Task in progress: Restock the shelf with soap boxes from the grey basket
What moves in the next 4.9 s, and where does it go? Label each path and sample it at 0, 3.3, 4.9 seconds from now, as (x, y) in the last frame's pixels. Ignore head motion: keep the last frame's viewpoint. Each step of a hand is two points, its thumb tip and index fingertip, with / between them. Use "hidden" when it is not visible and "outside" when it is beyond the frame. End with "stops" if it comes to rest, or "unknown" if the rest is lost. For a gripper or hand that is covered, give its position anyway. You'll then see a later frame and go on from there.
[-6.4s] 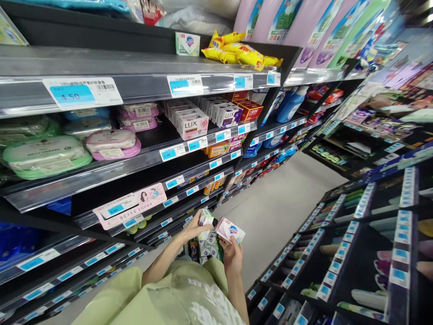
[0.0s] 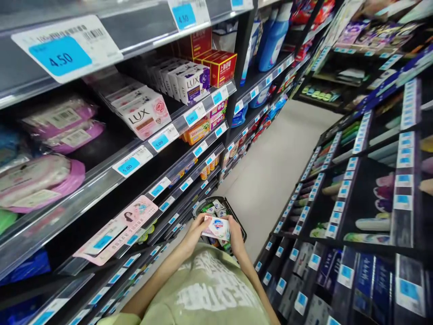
pink and white soap box: (216, 227) outside outside

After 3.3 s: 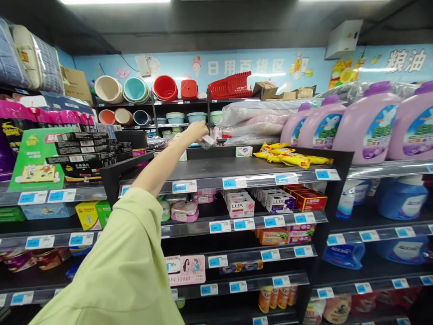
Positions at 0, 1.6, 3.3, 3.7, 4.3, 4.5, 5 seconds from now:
pink and white soap box: (206, 141) (193, 153) (196, 151) hidden hidden hidden hidden
left hand: (201, 140)/(204, 137) (200, 156)/(200, 155) unknown

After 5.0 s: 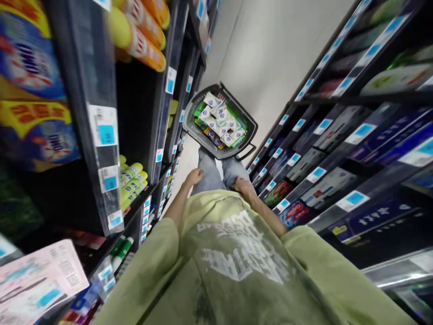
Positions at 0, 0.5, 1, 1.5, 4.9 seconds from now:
left hand: (201, 175)/(204, 173) (203, 131)/(205, 129) (207, 139)/(206, 129) (212, 136)/(209, 131) unknown
right hand: (230, 186)/(237, 179) (228, 173)/(242, 168) (226, 169)/(240, 163) (229, 168)/(240, 164) unknown

